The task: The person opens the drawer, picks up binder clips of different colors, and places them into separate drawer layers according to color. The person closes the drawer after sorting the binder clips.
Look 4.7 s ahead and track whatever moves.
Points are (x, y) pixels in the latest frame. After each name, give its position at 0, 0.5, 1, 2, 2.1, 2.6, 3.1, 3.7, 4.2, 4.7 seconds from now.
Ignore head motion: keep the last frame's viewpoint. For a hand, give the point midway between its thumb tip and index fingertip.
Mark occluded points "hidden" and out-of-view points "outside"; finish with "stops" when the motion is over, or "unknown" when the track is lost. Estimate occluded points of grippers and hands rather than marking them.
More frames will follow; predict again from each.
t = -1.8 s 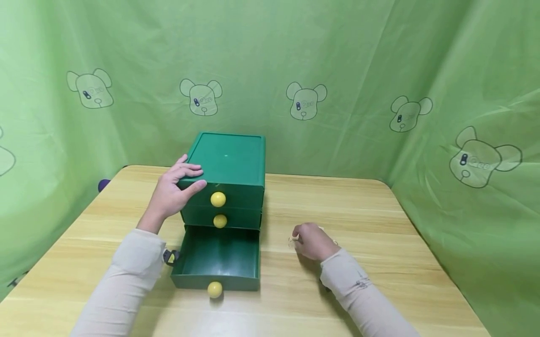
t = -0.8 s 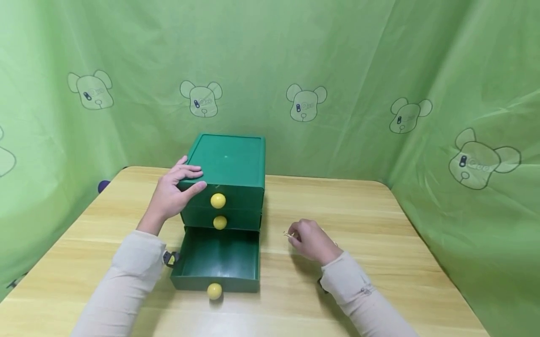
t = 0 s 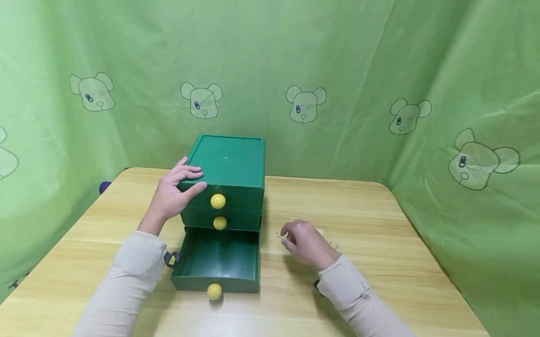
small yellow binder clip: (284, 237) (278, 238) (271, 238) (257, 239) (256, 239) (252, 238) (248, 272) stops
right hand: (295, 237) (289, 238) (283, 239) (270, 240) (269, 240) (266, 238) (268, 238) (283, 237) (295, 238) (312, 239)

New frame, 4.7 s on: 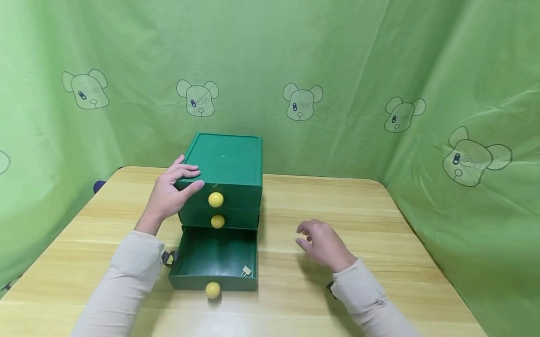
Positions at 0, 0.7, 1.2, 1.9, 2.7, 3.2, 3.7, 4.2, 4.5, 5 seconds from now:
large yellow binder clip: (326, 250) (326, 250) (326, 250) (320, 252) (322, 249) (319, 246) (312, 243) (304, 240) (298, 238) (287, 237)
right hand: (310, 236) (330, 240) (335, 245) (332, 254) (335, 251) (330, 246) (324, 242) (316, 240) (309, 239) (299, 238)

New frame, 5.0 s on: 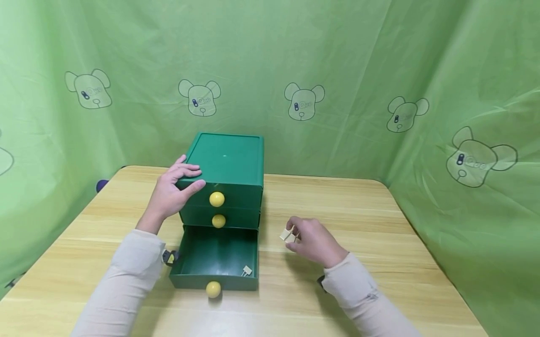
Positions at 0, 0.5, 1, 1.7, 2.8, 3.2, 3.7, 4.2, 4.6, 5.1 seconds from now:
large yellow binder clip: (288, 237) (276, 236) (265, 237) (251, 240) (241, 243) (243, 256) stops
right hand: (300, 238) (288, 237) (277, 237) (264, 240) (254, 242) (252, 240) (263, 237) (285, 234) (306, 227) (319, 225)

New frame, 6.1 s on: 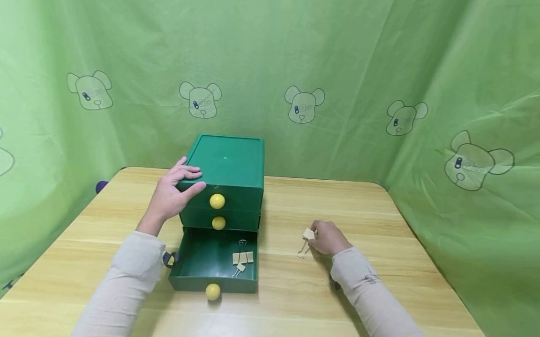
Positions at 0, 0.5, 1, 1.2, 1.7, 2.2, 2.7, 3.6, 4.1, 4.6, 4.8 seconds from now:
large yellow binder clip: (310, 234) (307, 231) (301, 230) (299, 229) (292, 229) (284, 230) (278, 232) (256, 239) (247, 242) (242, 247) (246, 269)
right hand: (323, 237) (319, 234) (312, 231) (309, 231) (303, 230) (295, 232) (288, 232) (268, 239) (260, 243) stops

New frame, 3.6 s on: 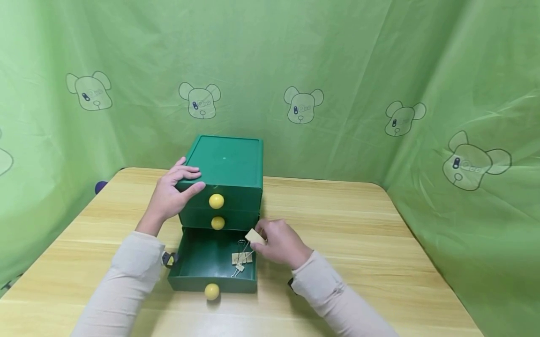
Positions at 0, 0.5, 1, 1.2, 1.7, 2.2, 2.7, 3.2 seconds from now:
green drawer with yellow knob: (215, 265) (215, 265) (215, 265) (215, 265) (215, 265) (216, 266) (217, 247) hidden
large yellow binder clip: (255, 238) (245, 241) (241, 246) (244, 267) (244, 267) (244, 267) (244, 267) hidden
left hand: (217, 180) (216, 179) (216, 180) (216, 179) (192, 222) (191, 249) (197, 236) unknown
right hand: (267, 239) (259, 243) (257, 243) (259, 242) (275, 235) (271, 252) (270, 240) unknown

